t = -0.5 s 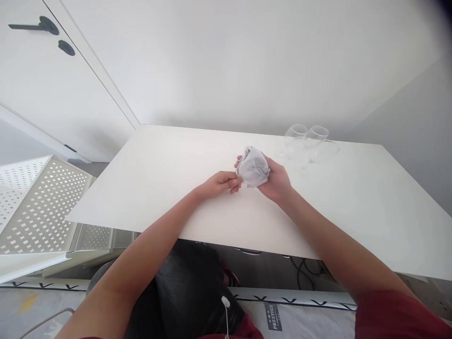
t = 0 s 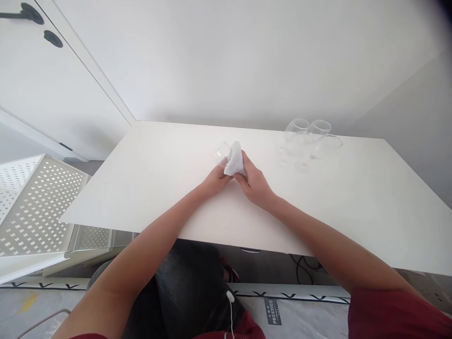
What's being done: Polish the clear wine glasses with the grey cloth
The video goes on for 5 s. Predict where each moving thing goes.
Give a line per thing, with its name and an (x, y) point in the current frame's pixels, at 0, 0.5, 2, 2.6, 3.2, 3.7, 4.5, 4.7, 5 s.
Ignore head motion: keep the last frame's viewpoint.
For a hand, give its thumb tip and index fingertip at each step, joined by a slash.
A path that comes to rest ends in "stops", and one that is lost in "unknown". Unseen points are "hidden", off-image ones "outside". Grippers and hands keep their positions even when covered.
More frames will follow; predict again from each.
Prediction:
clear wine glass: (226, 158) (227, 163) (227, 162) (231, 155) (229, 156) (225, 158) (252, 182) (253, 180) (255, 177)
grey cloth: (235, 161) (240, 169) (240, 170) (274, 150) (255, 161) (247, 168) (241, 204) hidden hidden
left hand: (240, 173)/(237, 175) (241, 178)/(231, 159) (225, 165)/(229, 147) (228, 170)/(218, 147) (223, 160)/(219, 145) (224, 164)/(220, 142) unknown
right hand: (234, 173)/(232, 150) (231, 179)/(234, 169) (235, 175)/(234, 169) (269, 150)/(269, 144) (250, 161)/(251, 156) (245, 173)/(237, 165) (242, 210)/(243, 197) (242, 208)/(242, 197) (242, 206)/(242, 194)

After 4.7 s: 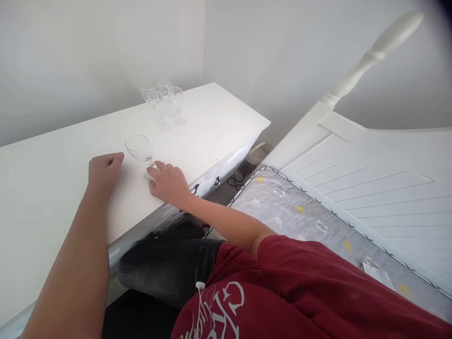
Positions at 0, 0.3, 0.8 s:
left hand: (124, 158)/(110, 172) (123, 166)/(108, 177) (126, 167)/(115, 178)

